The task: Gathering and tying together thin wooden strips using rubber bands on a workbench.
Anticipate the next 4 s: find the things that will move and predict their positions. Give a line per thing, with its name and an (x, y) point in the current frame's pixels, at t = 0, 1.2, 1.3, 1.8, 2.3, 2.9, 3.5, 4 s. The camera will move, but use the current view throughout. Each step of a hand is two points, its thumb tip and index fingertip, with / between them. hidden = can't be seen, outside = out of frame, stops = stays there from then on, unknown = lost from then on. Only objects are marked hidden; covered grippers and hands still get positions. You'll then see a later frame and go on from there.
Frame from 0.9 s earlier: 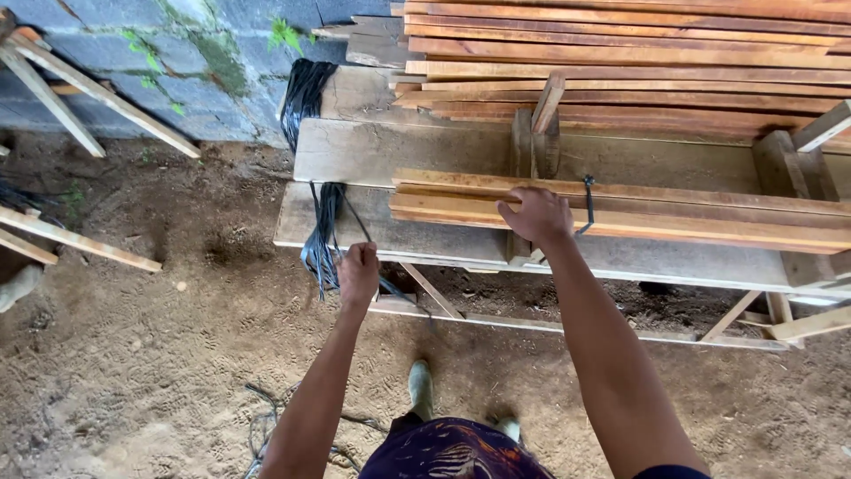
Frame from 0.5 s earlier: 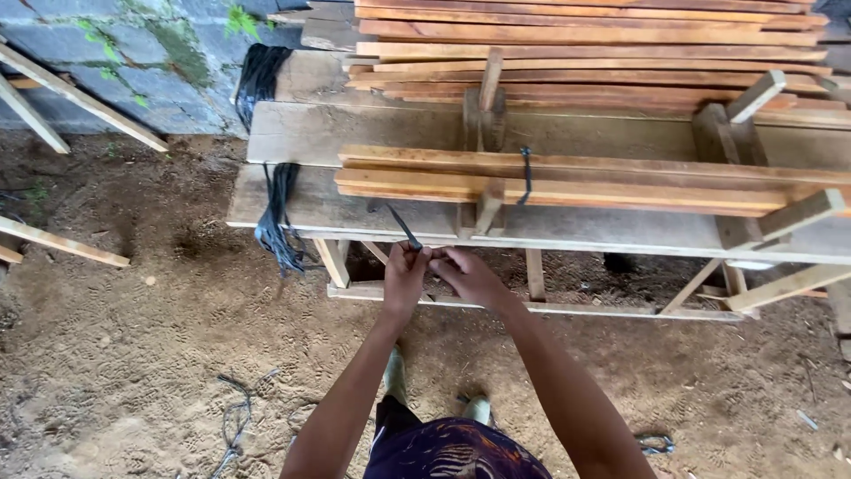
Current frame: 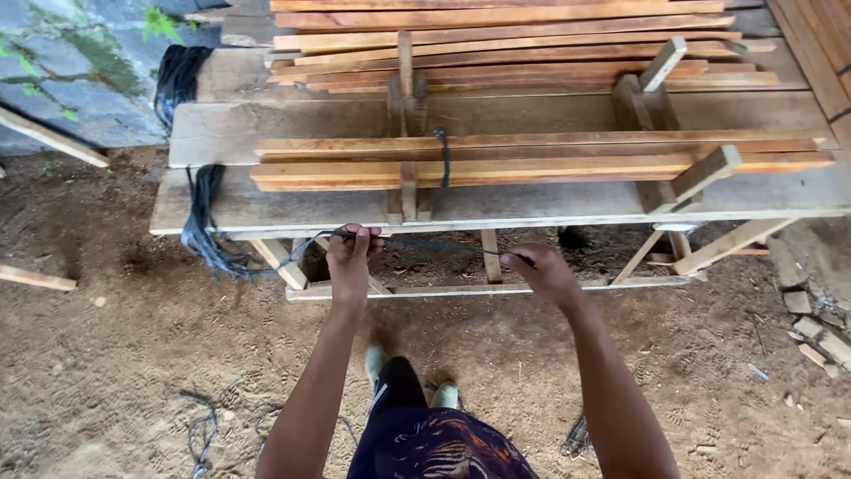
black rubber strip: (432, 245) (537, 143) (542, 143) (586, 126) (592, 141) (596, 140) (597, 132) (602, 130)
left hand: (360, 227)/(357, 228) (494, 142)/(493, 141) (491, 142)/(488, 142) (550, 140)/(521, 110) (550, 163)/(527, 141) (542, 159)/(528, 140) (533, 160)/(527, 141) (527, 164)/(525, 142)
right hand: (506, 258)/(503, 258) (570, 147)/(559, 140) (575, 143)/(571, 146) (598, 131)/(593, 133) (599, 139)/(600, 141) (601, 137)/(604, 143) (601, 130)/(604, 131) (606, 133)/(604, 133)

